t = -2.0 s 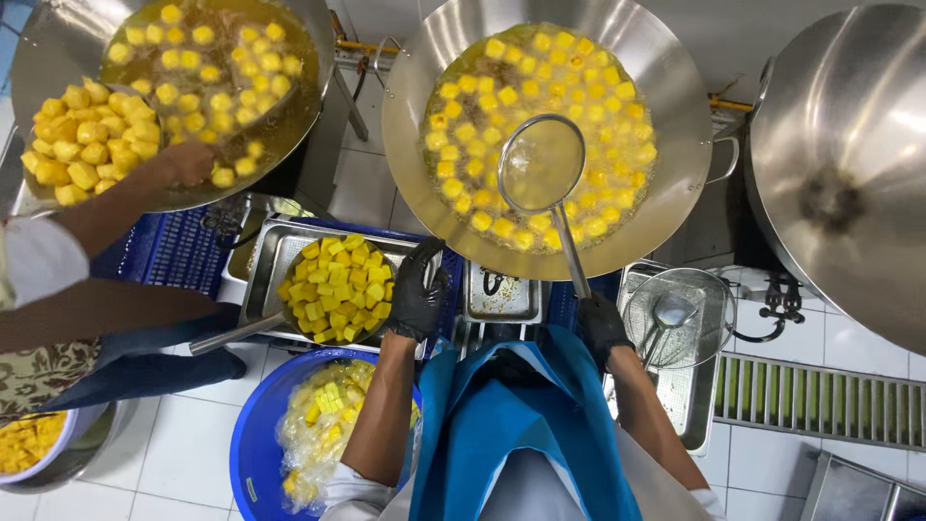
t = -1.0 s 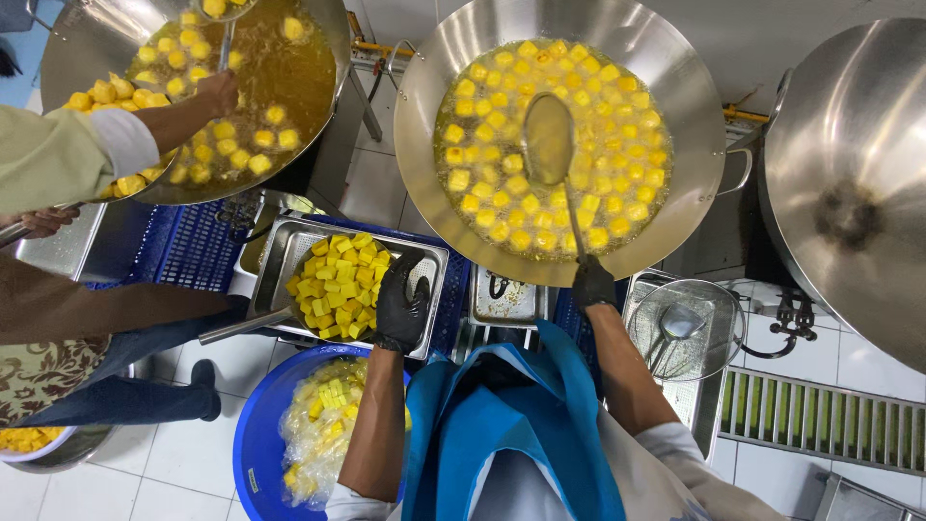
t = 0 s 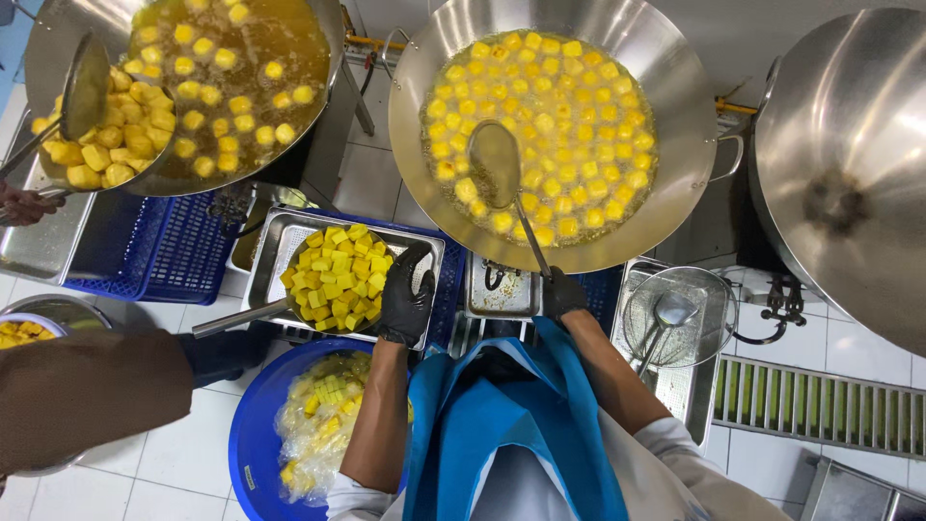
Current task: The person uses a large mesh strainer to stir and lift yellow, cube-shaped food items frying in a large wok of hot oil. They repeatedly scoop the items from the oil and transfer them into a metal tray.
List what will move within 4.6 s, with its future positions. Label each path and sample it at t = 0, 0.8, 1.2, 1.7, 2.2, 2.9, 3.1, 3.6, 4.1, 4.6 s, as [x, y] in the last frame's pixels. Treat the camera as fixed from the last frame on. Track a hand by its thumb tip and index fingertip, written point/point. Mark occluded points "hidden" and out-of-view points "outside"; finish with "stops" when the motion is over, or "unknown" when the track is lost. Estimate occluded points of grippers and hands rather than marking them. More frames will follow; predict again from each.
long-handled fine mesh skimmer: [498, 172] [488, 180] [548, 161] [534, 191] [575, 168] [677, 114] [617, 142] [517, 159] [525, 198] [696, 165]
left hand: [429, 273]/[425, 249] [442, 270]/[441, 245] [451, 273]/[452, 246] [460, 271]/[459, 245] [456, 277]/[455, 252] [494, 228]/[501, 198] [495, 241]/[499, 212] [465, 268]/[466, 242] [491, 264]/[493, 240] [511, 272]/[517, 250]
right hand: [540, 279]/[544, 273] [562, 296]/[561, 281] [595, 293]/[594, 282] [581, 301]/[579, 300] [617, 290]/[614, 287] [695, 216]/[701, 213] [652, 227]/[653, 225] [557, 232]/[563, 238] [601, 290]/[601, 284] [728, 308]/[724, 305]

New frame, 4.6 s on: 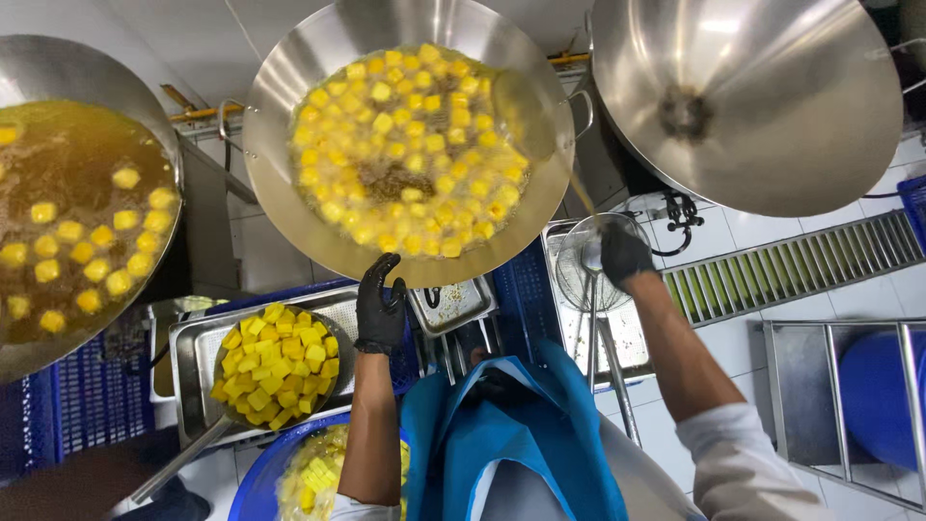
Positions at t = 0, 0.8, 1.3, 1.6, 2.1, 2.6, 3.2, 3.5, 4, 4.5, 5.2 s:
long-handled fine mesh skimmer: [530, 123] [453, 170] [376, 201] [372, 209] [423, 203] [419, 223] [459, 158] [390, 206] [352, 213] [348, 221] [346, 255]
left hand: [400, 280]/[396, 258] [398, 301]/[386, 279] [375, 336]/[363, 315] [361, 346]/[347, 323] [359, 347]/[348, 325] [355, 347]/[345, 325] [352, 341]/[341, 321] [341, 346]/[330, 327] [326, 360]/[314, 340] [327, 357]/[314, 338] [343, 345]/[332, 325]
right hand: [606, 234]/[604, 233] [513, 244]/[511, 240] [458, 270]/[462, 266] [481, 296]/[481, 288] [523, 320]/[521, 308] [507, 322]/[507, 328] [521, 329]/[514, 335] [488, 300]/[485, 297] [440, 283]/[439, 284] [443, 289]/[444, 289] [473, 322]/[472, 307]

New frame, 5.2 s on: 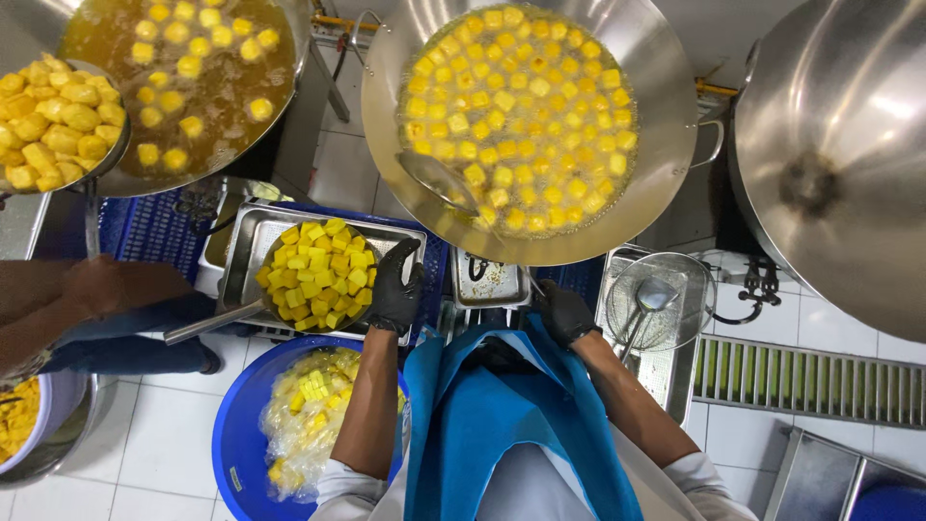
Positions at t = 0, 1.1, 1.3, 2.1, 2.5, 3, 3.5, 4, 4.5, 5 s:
long-handled fine mesh skimmer: [444, 188] [581, 141] [544, 120] [520, 150] [571, 155] [567, 179] [565, 183] [504, 195] [553, 163] [581, 188]
left hand: [418, 267]/[416, 244] [479, 242]/[478, 216] [467, 246]/[464, 220] [471, 246]/[469, 222] [472, 250]/[473, 224] [472, 253]/[474, 226] [472, 255]/[477, 229] [469, 255]/[467, 231] [472, 257]/[474, 233] [475, 253]/[476, 228]
right hand: [536, 298]/[539, 284] [588, 198]/[593, 203] [573, 193]/[567, 184] [609, 240]/[610, 234] [650, 269]/[647, 250] [623, 294]/[623, 285] [625, 308]/[621, 303] [588, 310]/[584, 294] [597, 297]/[592, 302] [608, 311]/[603, 310]

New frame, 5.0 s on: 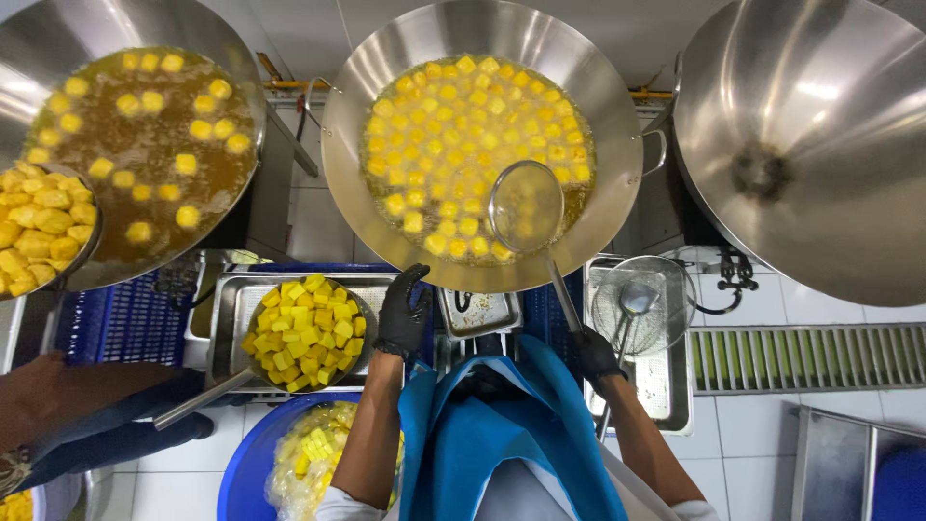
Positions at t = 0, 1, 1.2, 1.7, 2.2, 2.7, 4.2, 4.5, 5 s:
long-handled fine mesh skimmer: [528, 214] [600, 192] [458, 192] [550, 167] [599, 148] [628, 121] [439, 171] [467, 194] [533, 215]
left hand: [427, 294]/[424, 270] [490, 231]/[488, 199] [528, 203]/[519, 168] [430, 244]/[418, 213] [431, 256]/[432, 230] [438, 255]/[435, 228] [418, 276]/[399, 238] [424, 303]/[405, 266] [434, 317]/[425, 276]
right hand: [574, 329]/[571, 328] [546, 289]/[544, 284] [642, 256]/[637, 251] [530, 311]/[528, 301] [597, 305]/[587, 307] [672, 223]/[679, 217] [504, 254]/[510, 252] [548, 304]/[545, 296] [579, 349]/[577, 358]

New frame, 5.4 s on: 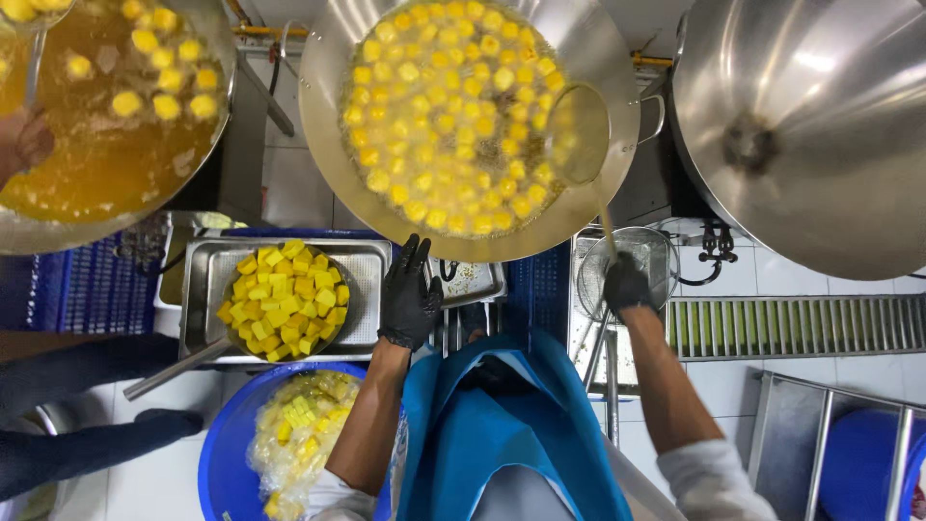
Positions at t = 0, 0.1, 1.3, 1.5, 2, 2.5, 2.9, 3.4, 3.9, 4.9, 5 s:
long-handled fine mesh skimmer: [579, 142] [614, 123] [395, 138] [396, 157] [534, 181] [528, 194] [553, 237] [673, 371] [562, 322] [455, 317] [451, 320]
left hand: [434, 282]/[425, 239] [438, 276]/[427, 235] [390, 263]/[365, 228] [396, 264]/[373, 227] [430, 293]/[420, 253] [449, 321]/[450, 278] [463, 349]/[465, 310] [585, 452]/[603, 418] [526, 429]/[528, 392] [433, 397]/[426, 375] [433, 400]/[426, 377]
right hand: [615, 266]/[621, 254] [632, 236]/[642, 218] [462, 220]/[467, 216] [486, 244]/[486, 234] [560, 326]/[553, 319] [529, 333]/[519, 347] [543, 383]/[532, 382] [618, 478]/[615, 469] [560, 442]/[546, 444] [470, 381]/[470, 378] [467, 380]/[468, 377]

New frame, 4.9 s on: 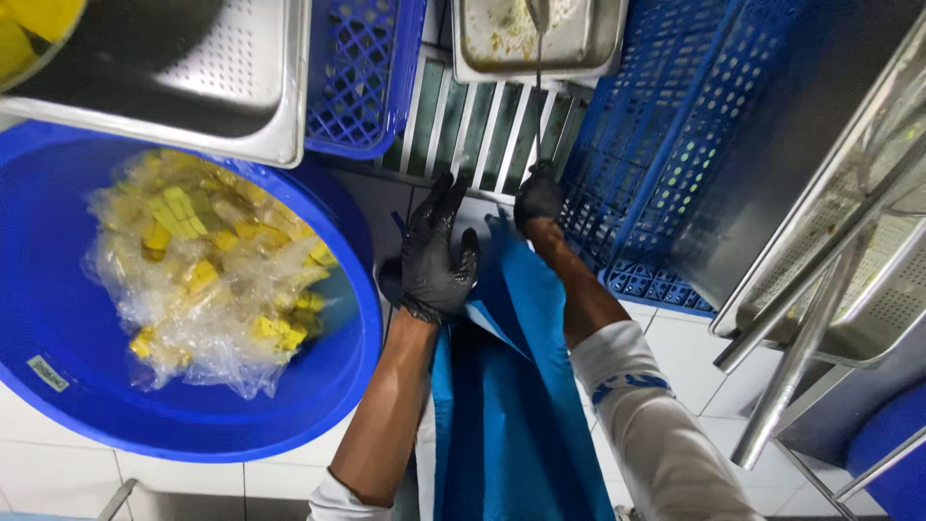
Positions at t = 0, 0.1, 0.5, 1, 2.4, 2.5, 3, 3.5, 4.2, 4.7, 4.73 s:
long-handled fine mesh skimmer: [538, 29] [528, 33] [575, 70] outside hidden hidden hidden hidden outside outside outside
long-handled steel spatula: [854, 224] [854, 224] [854, 224] [854, 224] [854, 224] [854, 224] [854, 224] [854, 224] outside outside outside
left hand: [469, 236]/[460, 179] [467, 242]/[459, 185] [478, 301]/[473, 224] unknown
right hand: [534, 179]/[535, 173] [529, 176]/[531, 169] [564, 278]/[546, 284] outside unknown

